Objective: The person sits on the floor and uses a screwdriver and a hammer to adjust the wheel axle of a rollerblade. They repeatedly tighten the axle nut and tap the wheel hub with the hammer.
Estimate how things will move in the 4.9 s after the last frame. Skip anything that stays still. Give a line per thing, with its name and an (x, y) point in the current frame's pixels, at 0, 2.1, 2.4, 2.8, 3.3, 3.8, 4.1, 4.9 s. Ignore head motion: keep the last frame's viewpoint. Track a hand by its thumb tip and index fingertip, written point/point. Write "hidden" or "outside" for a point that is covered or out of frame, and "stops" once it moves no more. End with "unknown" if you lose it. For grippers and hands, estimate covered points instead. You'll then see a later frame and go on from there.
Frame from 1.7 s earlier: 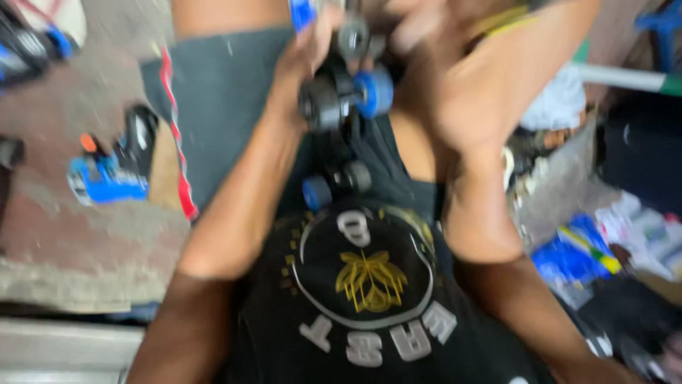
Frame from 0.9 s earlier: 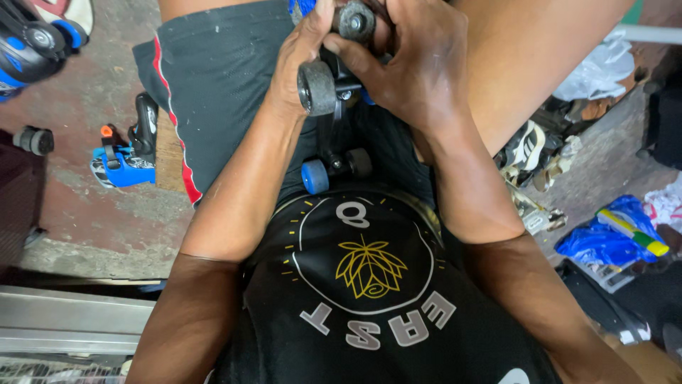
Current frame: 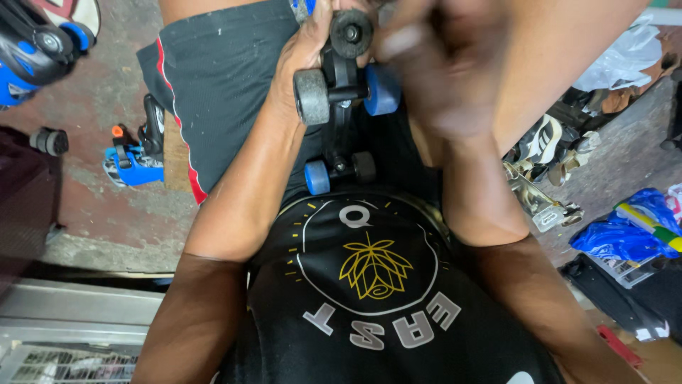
black roller skate chassis with blue and gray wheels: (341, 112) (297, 43) (288, 27) (275, 17) (256, 62) (321, 98) (323, 99) (315, 94)
black and yellow screwdriver: hidden outside outside outside outside outside outside (648, 36)
right hand: (386, 40)/(395, 48) (318, 4)/outside outside outside (265, 11)/outside (313, 45)/outside (306, 38)/outside (626, 18)/(497, 69)

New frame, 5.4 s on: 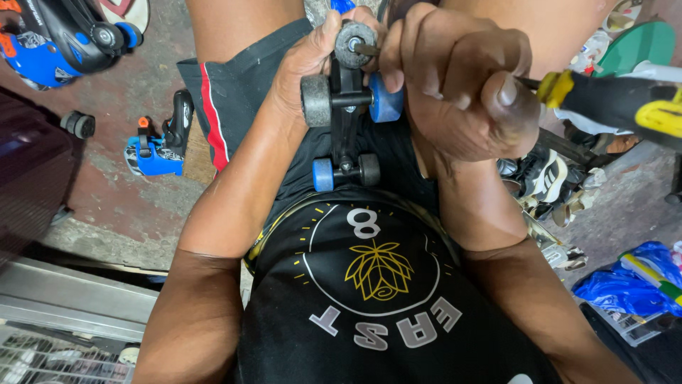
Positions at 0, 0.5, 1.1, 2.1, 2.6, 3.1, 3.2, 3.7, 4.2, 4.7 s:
black roller skate chassis with blue and gray wheels: (346, 112) (358, 109) (371, 118) (365, 113) (363, 120) (366, 123) (368, 124) stops
black and yellow screwdriver: (575, 94) (504, 209) (586, 121) (575, 141) (565, 98) (561, 139) (571, 122) (584, 115) (582, 102) (578, 187)
left hand: (327, 13)/(368, 43) (348, 17)/(383, 40) (369, 35)/(396, 52) (355, 24)/(381, 51) (356, 45)/(377, 50) (358, 46)/(376, 56) (361, 48)/(381, 58) (369, 51)/(382, 62) (375, 60)/(388, 63) (372, 56)/(389, 57)
right hand: (506, 95)/(466, 110) (418, 179)/(429, 149) (519, 30)/(479, 100) (527, 74)/(478, 89) (516, 55)/(475, 94) (479, 72)/(467, 101) (482, 77)/(470, 101) (498, 89)/(478, 111) (530, 44)/(493, 107) (565, 149)/(484, 148)

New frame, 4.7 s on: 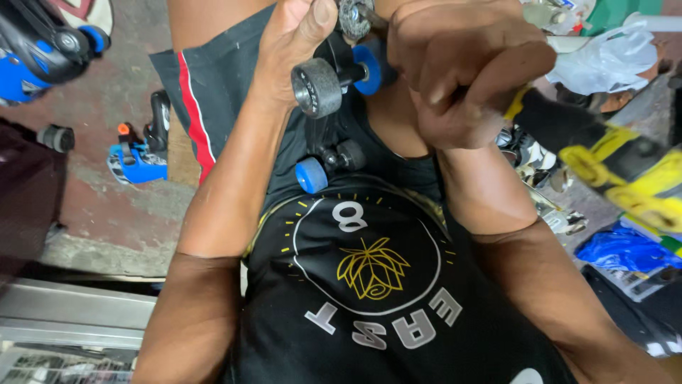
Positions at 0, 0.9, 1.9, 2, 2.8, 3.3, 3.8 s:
black roller skate chassis with blue and gray wheels: (339, 92) (340, 89) (336, 81) (338, 81) (349, 93) (312, 75) (331, 61)
black and yellow screwdriver: (559, 126) (628, 41) (610, 29) (619, 55) (526, 65) (510, 66) (480, 94)
left hand: (326, 7)/(350, 10) (327, 2)/(358, 7) outside outside/(347, 1) outside/(344, 11) outside outside
right hand: (537, 76)/(456, 98) outside/(485, 47) outside/(424, 53) outside/(413, 46) outside (508, 52)/(497, 74) (482, 79)/(475, 91)

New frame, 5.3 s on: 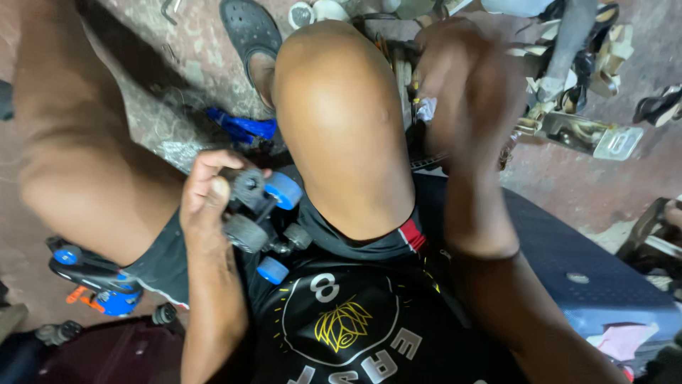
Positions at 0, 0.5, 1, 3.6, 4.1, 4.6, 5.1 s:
black roller skate chassis with blue and gray wheels: (264, 224) (246, 194) (245, 205) (220, 207) (228, 206) (198, 222) (206, 201)
left hand: (220, 182)/(237, 165) (198, 154)/(221, 145) (197, 161)/(224, 150) (146, 165)/(172, 152) (165, 163)/(181, 138) (119, 194)/(133, 164) (128, 166)/(141, 131)

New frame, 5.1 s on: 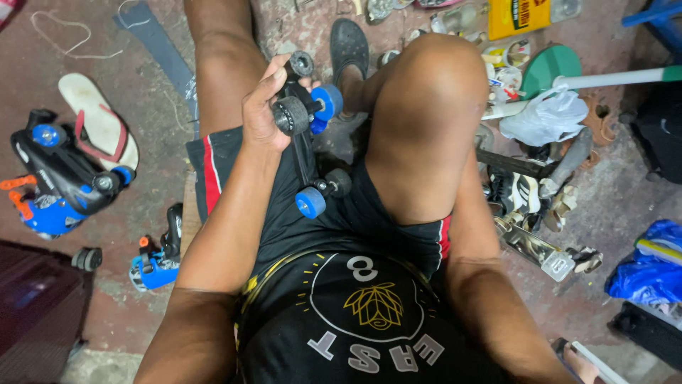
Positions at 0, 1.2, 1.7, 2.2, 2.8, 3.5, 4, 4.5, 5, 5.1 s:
black roller skate chassis with blue and gray wheels: (306, 139) (307, 140) (329, 130) (400, 103) (456, 87) (481, 96) (491, 104) (497, 111) (388, 100) (360, 101)
left hand: (279, 73)/(298, 57) (287, 77)/(296, 76) (280, 72)/(294, 70) (428, 23)/outside (307, 45)/(305, 47) (300, 69)/(321, 60) (308, 64)/(308, 52) (317, 89)/(312, 79) (306, 96)/(304, 88) (287, 105)/(288, 98)
right hand: (449, 84)/(440, 84) outside (334, 185)/(344, 140) (336, 165)/(350, 108) (437, 163)/(395, 139) (475, 167)/(422, 148) (479, 183)/(432, 164) (484, 187)/(438, 168) (374, 191)/(356, 170) (350, 194)/(325, 170)

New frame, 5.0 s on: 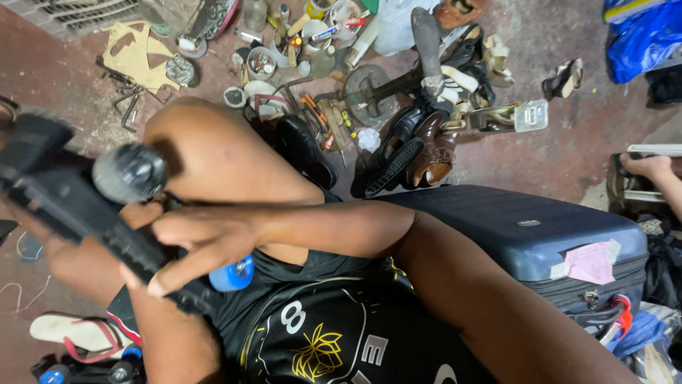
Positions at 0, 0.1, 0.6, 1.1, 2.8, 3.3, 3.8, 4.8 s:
black roller skate chassis with blue and gray wheels: (101, 219) (94, 233) (77, 338) (58, 340) (127, 274) (104, 280) (112, 268) (132, 291)
left hand: (154, 207)/(151, 201) (137, 232)/(138, 223) (5, 347)/(16, 323) (0, 354)/(14, 329) (75, 262)/(91, 241) (53, 264)/(67, 242) (64, 251)/(86, 232) (102, 232)/(156, 201)
right hand: (161, 289)/(144, 281) (152, 304)/(128, 298) (130, 383)/(150, 339) (112, 383)/(115, 340) (322, 125)/(315, 106) (632, 78)/(639, 80) (495, 51)/(490, 55) (103, 256)/(51, 229)

